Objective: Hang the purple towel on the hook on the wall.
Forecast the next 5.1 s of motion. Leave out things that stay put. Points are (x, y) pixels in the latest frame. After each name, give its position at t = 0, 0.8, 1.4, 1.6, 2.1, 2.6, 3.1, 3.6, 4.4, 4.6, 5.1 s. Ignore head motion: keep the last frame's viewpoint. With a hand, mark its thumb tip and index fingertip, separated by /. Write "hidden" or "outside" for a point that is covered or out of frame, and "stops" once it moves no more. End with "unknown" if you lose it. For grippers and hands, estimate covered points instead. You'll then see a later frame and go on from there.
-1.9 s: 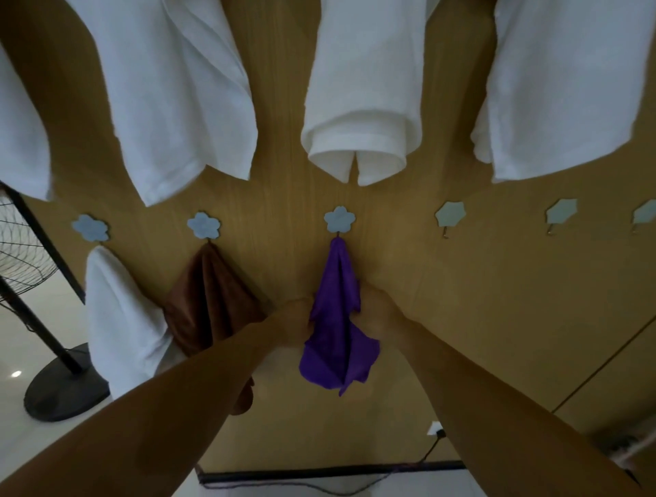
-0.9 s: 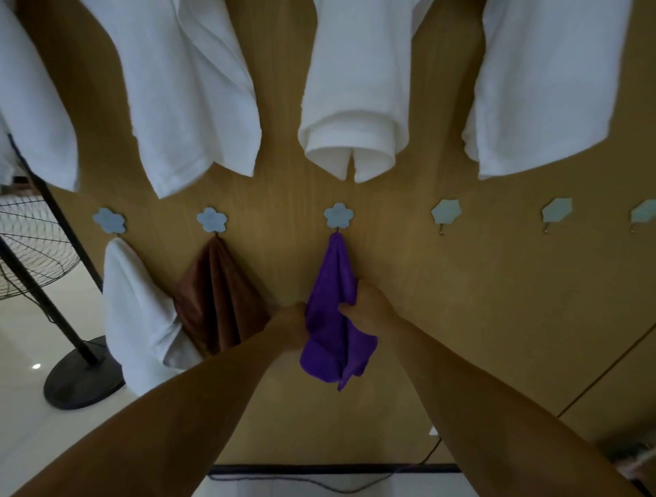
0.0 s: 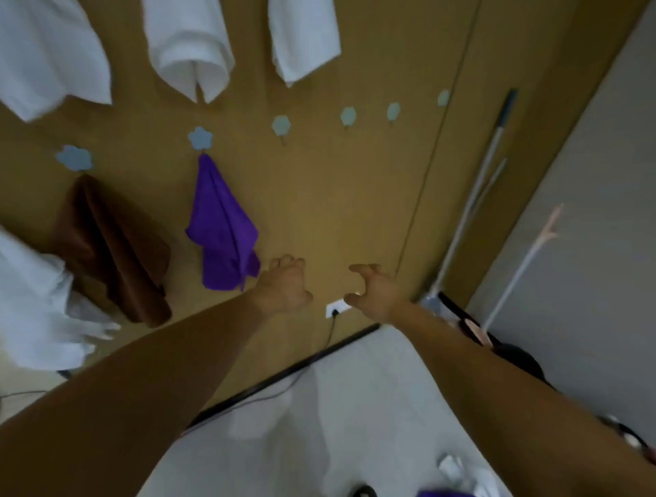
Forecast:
purple towel: hidden outside outside outside outside outside outside outside outside (635, 474) (437, 428)
left hand: (310, 295)/(300, 262) outside/(598, 464) outside outside outside outside outside outside (608, 275)/(632, 285) (524, 322)/(565, 330) (253, 376)/(246, 399)
right hand: (345, 296)/(351, 266) outside/(638, 485) outside outside outside outside outside outside (629, 308)/(591, 385) (614, 324)/(561, 329) (514, 254)/(515, 237)

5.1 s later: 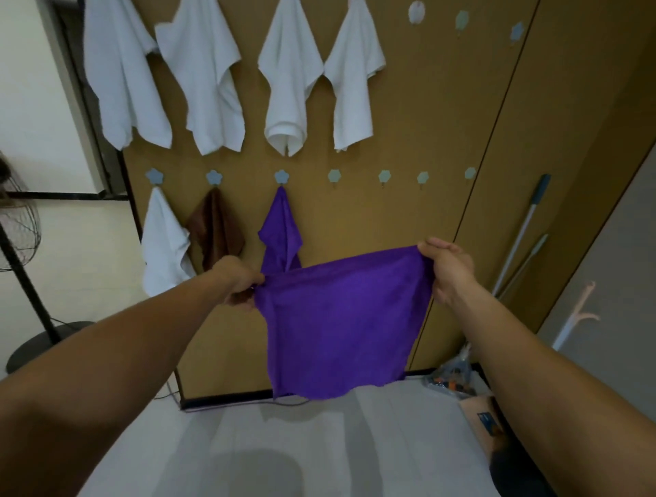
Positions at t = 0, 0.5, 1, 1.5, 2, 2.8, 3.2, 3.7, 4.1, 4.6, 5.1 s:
purple towel: (343, 323) (321, 307) (315, 290) (307, 304) (324, 293) (358, 288) (361, 287) (331, 270) (320, 244) (338, 233) (332, 210)
left hand: (263, 282)/(256, 289) (239, 234)/(244, 239) (228, 217)/(229, 225) (215, 227)/(215, 235) (252, 237)/(258, 240) (284, 228)/(276, 235) (292, 225)/(303, 218) (321, 228)/(318, 231) (315, 205)/(306, 216) (334, 193)/(332, 200) (323, 175)/(320, 179)
right hand: (416, 248)/(423, 241) (406, 242)/(414, 238) (402, 238)/(405, 238) (384, 239)/(392, 238) (386, 234)/(397, 236) (407, 238)/(418, 239) (404, 232)/(396, 222) (350, 223)/(354, 225) (349, 205)/(353, 210) (346, 195)/(355, 202) (341, 177)/(343, 182)

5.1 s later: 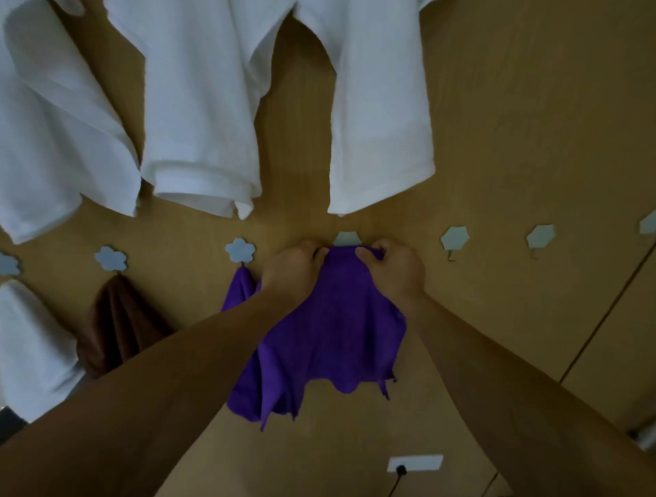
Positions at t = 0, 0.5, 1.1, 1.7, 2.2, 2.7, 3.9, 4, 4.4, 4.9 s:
purple towel: (340, 318) (348, 333) (349, 338) (346, 342) (338, 346) stops
left hand: (322, 244)/(320, 247) (339, 283)/(334, 288) (337, 300)/(341, 301) (334, 326)/(316, 304) (320, 404)/(311, 354) outside outside outside outside outside
right hand: (359, 245)/(366, 251) (357, 268)/(365, 277) (362, 296)/(355, 288) (358, 339)/(368, 321) (389, 433)/(421, 385) outside unknown

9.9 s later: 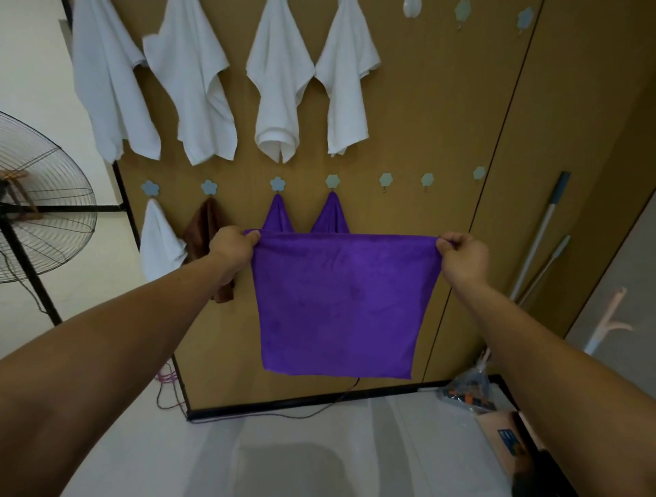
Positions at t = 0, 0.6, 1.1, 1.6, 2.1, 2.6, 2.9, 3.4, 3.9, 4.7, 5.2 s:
purple towel: (343, 304) (362, 291) (375, 323) (381, 305) (379, 290) (379, 276) (369, 262) (371, 250) (375, 247) (375, 250) (370, 262)
left hand: (257, 230)/(252, 246) (277, 215)/(278, 226) (332, 213)/(323, 224) (374, 220)/(361, 219) (345, 231)/(346, 240) (343, 225)/(338, 216) (354, 200)/(367, 198) (381, 187)/(376, 192) (373, 194)/(370, 205) (389, 211)/(383, 199) (377, 211)/(381, 210)
right hand: (442, 239)/(441, 236) (472, 222)/(475, 215) (453, 263)/(461, 248) (458, 236)/(473, 243) (433, 219)/(421, 207) (419, 212)/(411, 206) (401, 206)/(401, 202) (397, 188)/(397, 189) (392, 190)/(394, 193) (388, 209)/(387, 197) (388, 215)/(387, 215)

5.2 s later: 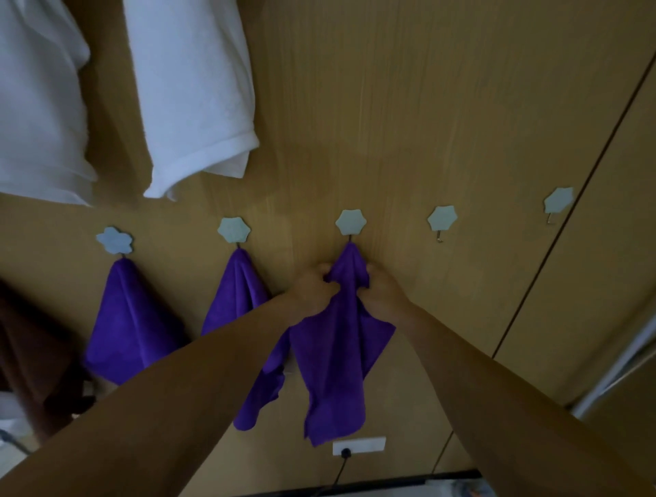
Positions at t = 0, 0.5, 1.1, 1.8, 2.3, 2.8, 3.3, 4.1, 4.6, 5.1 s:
purple towel: (339, 343) (347, 319) (347, 317) (360, 313) stops
left hand: (336, 281)/(343, 280) (338, 298)/(326, 276) (331, 317)/(314, 290) outside outside outside outside unknown
right hand: (358, 287)/(355, 290) (369, 329)/(385, 303) (372, 324)/(393, 295) outside unknown

